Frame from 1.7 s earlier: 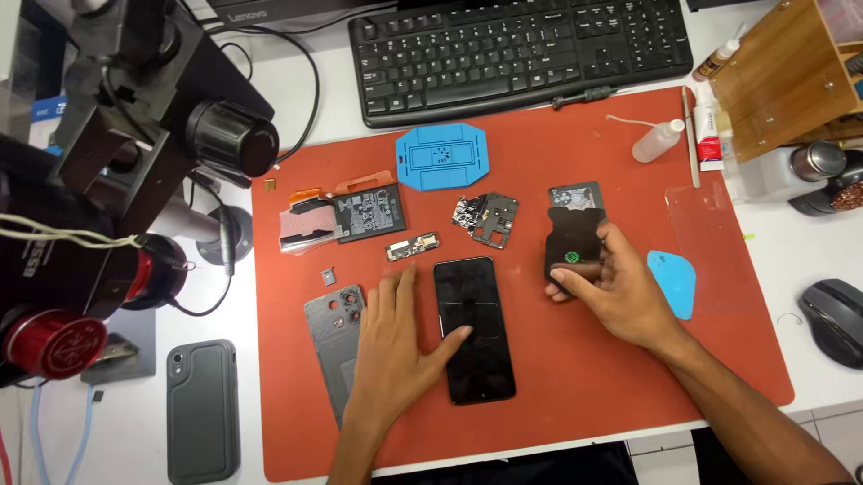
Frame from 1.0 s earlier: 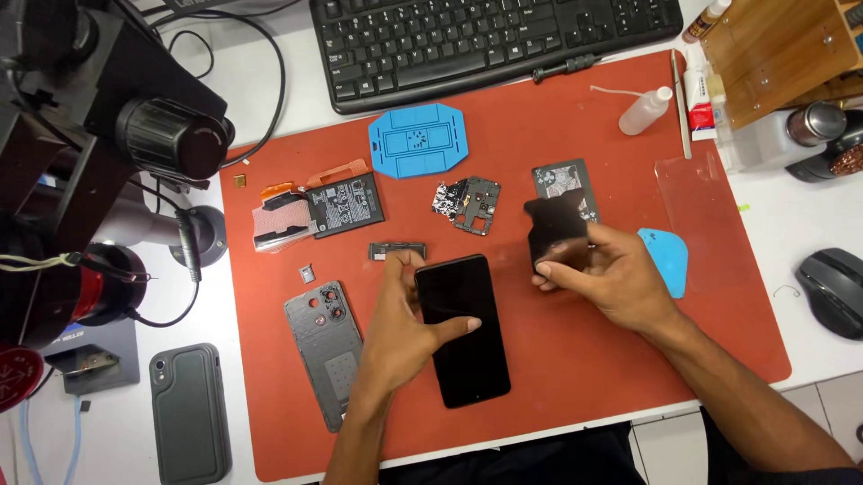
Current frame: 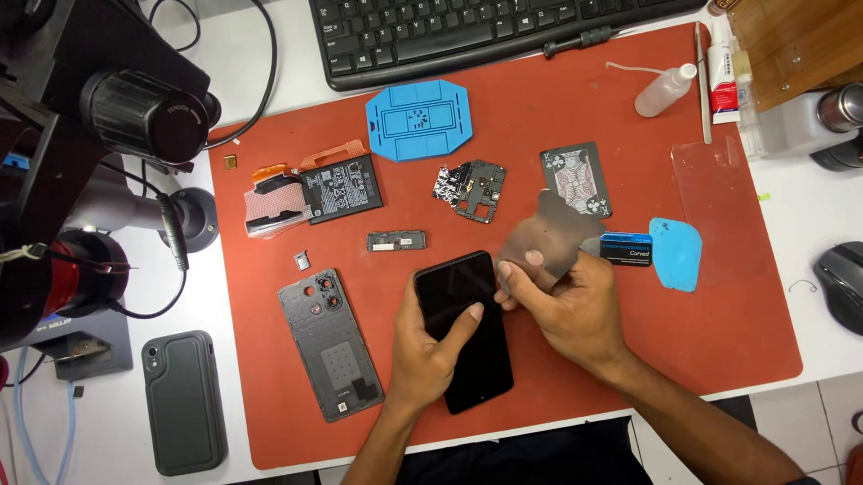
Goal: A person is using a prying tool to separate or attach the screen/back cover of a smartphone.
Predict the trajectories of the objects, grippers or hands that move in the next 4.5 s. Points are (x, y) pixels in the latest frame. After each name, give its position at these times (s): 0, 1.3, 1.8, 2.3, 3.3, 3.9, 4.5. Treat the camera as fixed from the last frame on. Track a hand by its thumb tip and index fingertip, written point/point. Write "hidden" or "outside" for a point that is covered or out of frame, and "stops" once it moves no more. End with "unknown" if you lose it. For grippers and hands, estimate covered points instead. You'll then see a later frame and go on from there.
black smartphone: (464, 331) (462, 336) (455, 340) (455, 343) (456, 344) (429, 326) (429, 319)
thin metal pry card: (547, 244) (532, 264) (536, 267) (536, 267) (540, 274) (560, 277) (538, 286)
left hand: (477, 305)/(461, 282) (472, 307)/(460, 282) (465, 304)/(457, 289) (461, 304)/(456, 293) (456, 304)/(452, 298) (423, 299)/(417, 301) (427, 279)/(411, 263)
right hand: (506, 264)/(513, 284) (493, 268)/(503, 281) (479, 272)/(498, 304) (478, 275)/(511, 319) (488, 292)/(519, 330) (506, 318)/(519, 339) (501, 277)/(475, 246)

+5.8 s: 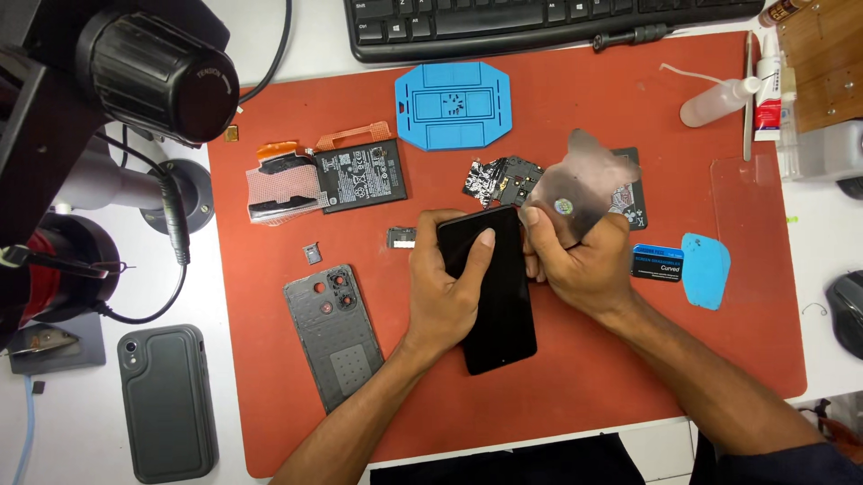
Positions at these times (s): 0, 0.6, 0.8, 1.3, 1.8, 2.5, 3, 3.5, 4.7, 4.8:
thin metal pry card: (578, 187) (575, 186) (579, 187) (561, 198) (541, 205) (548, 263) (549, 290) (566, 315) (561, 353) (563, 351)
left hand: (488, 233)/(474, 225) (490, 233)/(476, 225) (487, 231)/(476, 224) (492, 233)/(478, 225) (487, 235)/(476, 230) (472, 230)/(459, 225) (471, 234)/(463, 229) (468, 237)/(459, 234) stops
right hand: (531, 207)/(532, 254) (528, 207)/(534, 253) (530, 207)/(531, 253) (532, 208)/(550, 234) (518, 219)/(549, 259) (511, 266)/(535, 301) (523, 299)/(553, 338) (529, 331)/(563, 374) (535, 360)/(556, 372) (536, 358)/(547, 368)

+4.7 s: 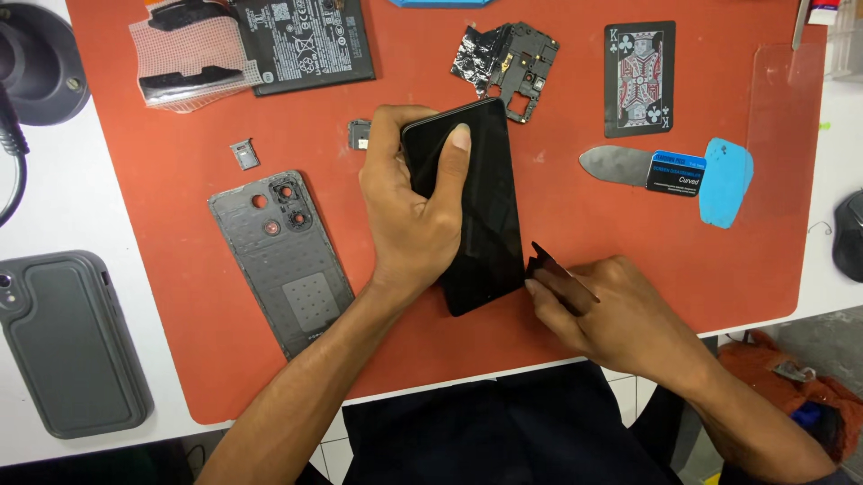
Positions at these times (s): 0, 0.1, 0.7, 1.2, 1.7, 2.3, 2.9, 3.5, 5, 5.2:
black smartphone: (465, 207) (467, 208) (485, 211) (486, 211) (485, 212) (482, 216) (478, 221) stops
thin metal pry card: (560, 278) (562, 276) (656, 142) (614, 91) (602, 76) (561, 110) (560, 184) (569, 249) (571, 301) (561, 309)
left hand: (452, 129)/(443, 117) (453, 128)/(443, 119) (475, 140)/(464, 130) (477, 136)/(466, 122) (477, 136)/(466, 122) (469, 134)/(461, 125) (463, 139)/(456, 129) (460, 143)/(455, 137) (465, 143)/(452, 149) (467, 146)/(454, 152)
right hand: (530, 286)/(552, 299) (532, 284)/(542, 295) (565, 149)/(565, 213) (547, 120)/(544, 146) (535, 118)/(534, 160) (527, 128)/(566, 189) (516, 197)/(554, 243) (525, 263)/(556, 302) (530, 301)/(546, 320) (530, 313)/(548, 330)

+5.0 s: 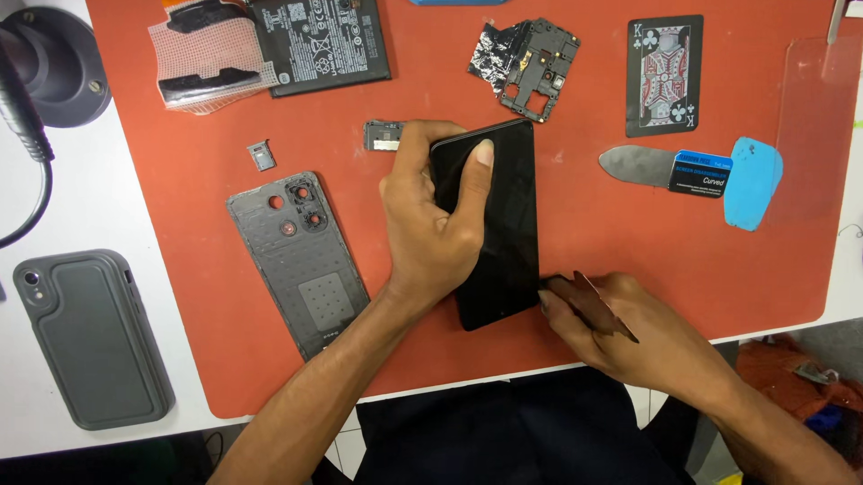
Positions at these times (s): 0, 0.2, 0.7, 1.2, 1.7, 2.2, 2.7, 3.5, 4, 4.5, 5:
thin metal pry card: (588, 304) (578, 312) (727, 183) (635, 112) (604, 106) (607, 132) (605, 169) (654, 265) (709, 153) (638, 97) (615, 68)
left hand: (484, 146)/(471, 152) (486, 149)/(472, 155) (490, 155)/(484, 148) (490, 147)/(484, 141) (485, 148)/(480, 144) (486, 152)/(480, 149) (479, 151)/(475, 154) (493, 151)/(477, 160) (502, 151)/(482, 153) (500, 151)/(462, 144) (479, 144)/(446, 145)
right hand: (546, 303)/(561, 323) (545, 315)/(563, 332) (616, 172)/(632, 247) (553, 121)/(575, 182) (545, 126)/(576, 193) (549, 168)/(592, 230) (538, 220)/(582, 279) (596, 269)/(614, 296) (602, 178)/(606, 197) (544, 143)/(550, 173) (556, 118)/(544, 167)

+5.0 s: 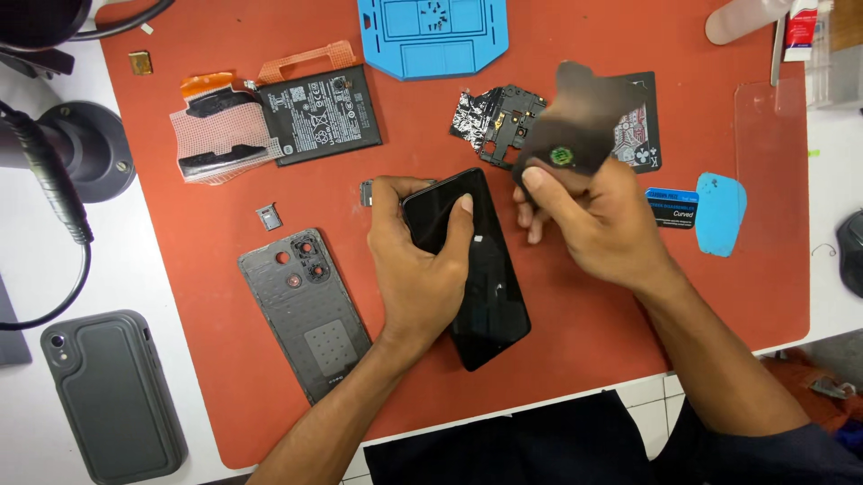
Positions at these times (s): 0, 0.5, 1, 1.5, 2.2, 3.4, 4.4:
thin metal pry card: (576, 128) (534, 121) (523, 129) (502, 143) (537, 194) (546, 337) (597, 196)
left hand: (463, 198)/(434, 201) (461, 201)/(436, 192) (460, 204)/(436, 192) (453, 200)/(432, 194) (453, 200)/(435, 199) (435, 194)/(427, 201) (456, 206)/(443, 207)
right hand: (530, 172)/(524, 213) (492, 159)/(503, 192) (490, 156)/(510, 196) (489, 168)/(528, 214) (480, 210)/(528, 235) (513, 342)/(550, 381) (517, 217)/(540, 245)

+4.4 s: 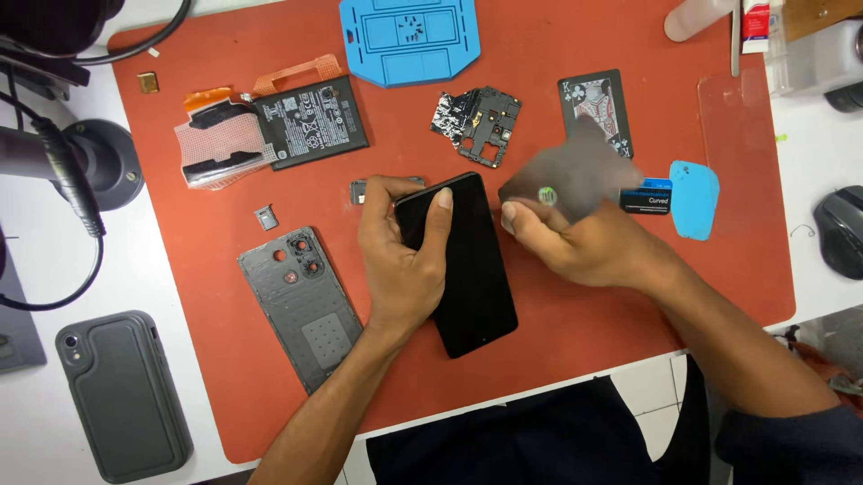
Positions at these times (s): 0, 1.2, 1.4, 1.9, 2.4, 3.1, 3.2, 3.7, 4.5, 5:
thin metal pry card: (570, 179) (514, 168) (519, 232) (555, 173) (552, 148) (541, 172) (543, 169) (528, 171) (542, 194) (556, 189)
left hand: (439, 193)/(427, 195) (437, 189)/(426, 193) (422, 184)/(412, 191) (433, 190)/(421, 195) (440, 195)/(427, 203) (444, 197)/(425, 210) (446, 199)/(424, 214) (432, 196)/(421, 206) (446, 206)/(425, 226) (449, 206)/(428, 226)
right hand: (497, 202)/(522, 231) (488, 212)/(525, 238) (508, 275)/(547, 299) (489, 216)/(526, 271) (489, 202)/(518, 254) (509, 224)/(533, 245) (509, 224)/(516, 245) (490, 209)/(532, 248) (514, 240)/(554, 259) (482, 241)/(527, 228)

